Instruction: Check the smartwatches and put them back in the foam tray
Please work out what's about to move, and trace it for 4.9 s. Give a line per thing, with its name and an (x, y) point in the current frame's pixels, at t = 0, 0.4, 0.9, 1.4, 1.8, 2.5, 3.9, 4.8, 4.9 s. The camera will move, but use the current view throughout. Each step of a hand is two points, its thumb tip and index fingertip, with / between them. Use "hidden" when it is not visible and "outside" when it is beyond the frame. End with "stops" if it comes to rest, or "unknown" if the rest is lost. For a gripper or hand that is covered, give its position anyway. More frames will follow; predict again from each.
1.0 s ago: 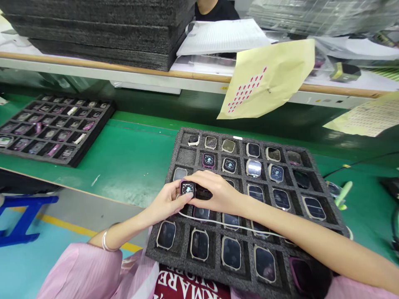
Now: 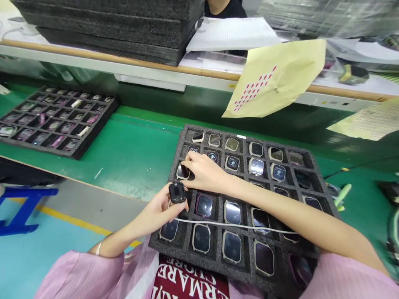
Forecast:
black watch charger with white cable: (177, 193) (180, 187) hidden hidden hidden hidden (203, 193) hidden hidden
silver smartwatch: (183, 171) (183, 171) (186, 187) (186, 193) (186, 195) (186, 197) (187, 176) stops
purple smartwatch: hidden hidden hidden hidden hidden hidden (215, 180) (202, 199) (202, 200)
left hand: (186, 201)/(185, 191) (189, 199)/(187, 190) (196, 194)/(192, 190) (195, 197)/(193, 192) (195, 197)/(194, 193) (192, 199)/(193, 194) (215, 206)/(209, 196) (212, 203)/(208, 198) (212, 204)/(208, 197)
right hand: (182, 181)/(185, 169) (184, 177)/(188, 169) (186, 198)/(181, 184) (187, 201)/(182, 187) (187, 203)/(182, 187) (187, 205)/(181, 190) (208, 185)/(209, 175) (201, 209)/(198, 193) (200, 208)/(198, 192)

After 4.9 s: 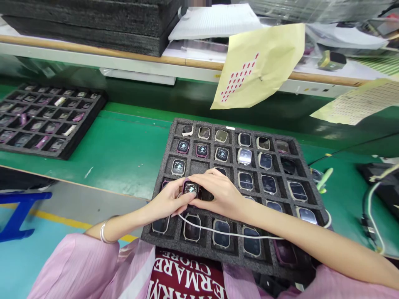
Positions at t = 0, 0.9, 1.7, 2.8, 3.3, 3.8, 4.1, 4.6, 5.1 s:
black watch charger with white cable: hidden hidden (188, 190) hidden hidden hidden hidden hidden (210, 197)
purple smartwatch: (191, 189) (191, 189) (201, 172) stops
silver smartwatch: (220, 172) (220, 172) hidden (213, 191) (210, 193) (210, 195) (209, 195) (209, 196) (224, 186)
left hand: (200, 192)/(198, 187) (199, 192)/(197, 188) (201, 200)/(200, 186) (224, 200)/(217, 190) (221, 199)/(213, 195) (219, 200)/(213, 195) (217, 202)/(214, 196) (217, 203)/(215, 196) (221, 214)/(220, 196)
right hand: (190, 198)/(187, 182) (190, 198)/(187, 182) (203, 180)/(202, 165) (218, 199)/(213, 185) (213, 200)/(209, 184) (211, 205)/(208, 186) (210, 205)/(208, 187) (211, 205)/(210, 190) (222, 196)/(224, 180)

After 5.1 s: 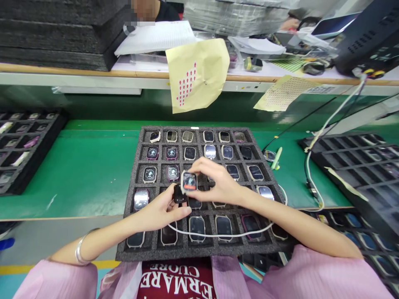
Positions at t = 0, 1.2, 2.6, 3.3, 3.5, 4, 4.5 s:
black watch charger with white cable: (180, 194) hidden hidden (203, 191) (215, 193) hidden hidden
silver smartwatch: (190, 181) (196, 174) stops
silver smartwatch: hidden (201, 184) (200, 189) (220, 174) stops
silver smartwatch: (232, 172) (232, 172) (232, 172) (235, 174) (235, 173) (217, 191) (217, 195)
left hand: (189, 207)/(190, 191) (213, 189)/(207, 186) (209, 194)/(206, 188) (214, 203)/(212, 191) (227, 208)/(223, 195) (231, 199)/(222, 192) (230, 200)/(222, 195)
right hand: (189, 190)/(188, 175) (204, 191)/(201, 180) (201, 199)/(198, 182) (235, 181)/(233, 169) (235, 181)/(235, 168) (216, 199)/(213, 184) (218, 201)/(212, 184)

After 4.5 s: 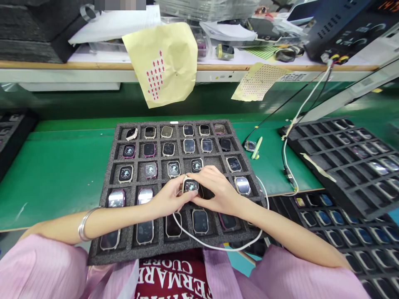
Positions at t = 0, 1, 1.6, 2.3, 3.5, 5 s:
silver smartwatch: (191, 187) (216, 166) stops
silver smartwatch: (234, 164) (234, 164) (228, 167) (191, 185) (192, 187) (198, 205)
left hand: (202, 190)/(197, 187) (206, 200)/(199, 188) (203, 203)/(200, 189) (202, 189)/(199, 185) (203, 194)/(199, 189) (201, 203)/(200, 212)
right hand: (192, 193)/(185, 176) (230, 169)/(226, 157) (225, 177)/(223, 162) (193, 191)/(187, 177) (192, 195)/(188, 180) (207, 218)/(196, 193)

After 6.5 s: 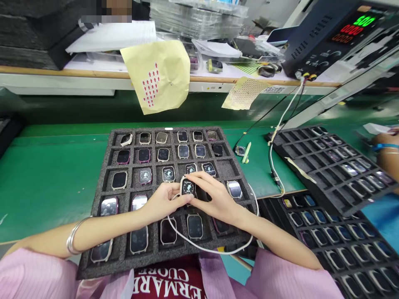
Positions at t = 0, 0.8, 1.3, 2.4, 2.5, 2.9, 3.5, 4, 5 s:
silver smartwatch: (188, 189) (187, 191) (189, 188) (185, 192) (185, 192) (185, 191) (182, 182) (176, 173) (220, 158)
dark grey foam tray: (178, 185) (178, 185) (178, 185) (178, 185) (178, 185) (178, 185) (176, 185) (170, 172) (174, 173)
left hand: (197, 197)/(189, 200) (194, 200)/(190, 199) (196, 196)/(195, 195) (194, 199)/(195, 197) (194, 199)/(195, 196) (195, 199)/(188, 198) (188, 188)/(188, 198) (177, 175)/(174, 187) (198, 186)/(191, 190)
right hand: (189, 196)/(184, 177) (188, 198)/(183, 181) (189, 195)/(186, 177) (185, 200)/(182, 185) (185, 200)/(183, 185) (182, 202)/(182, 183) (184, 261)/(170, 254) (176, 239)/(166, 234) (229, 162)/(225, 149)

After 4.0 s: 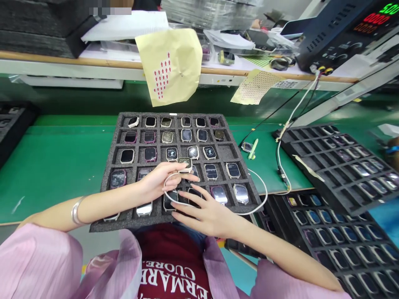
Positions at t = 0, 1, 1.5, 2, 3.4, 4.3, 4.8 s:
silver smartwatch: (185, 164) (228, 152) stops
silver smartwatch: (233, 170) (233, 170) (235, 170) (200, 171) (198, 180) (236, 171) (236, 169)
left hand: (187, 165)/(184, 176) (207, 177)/(200, 181) (208, 185)/(210, 177) (208, 177)/(205, 174) (202, 183)/(201, 183) (208, 189)/(205, 178) (197, 189)/(197, 178)
right hand: (184, 226)/(175, 221) (238, 156)/(234, 142) (234, 177)/(233, 166) (198, 178)/(195, 168) (196, 190)/(197, 172) (237, 178)/(233, 164) (215, 178)/(215, 165)

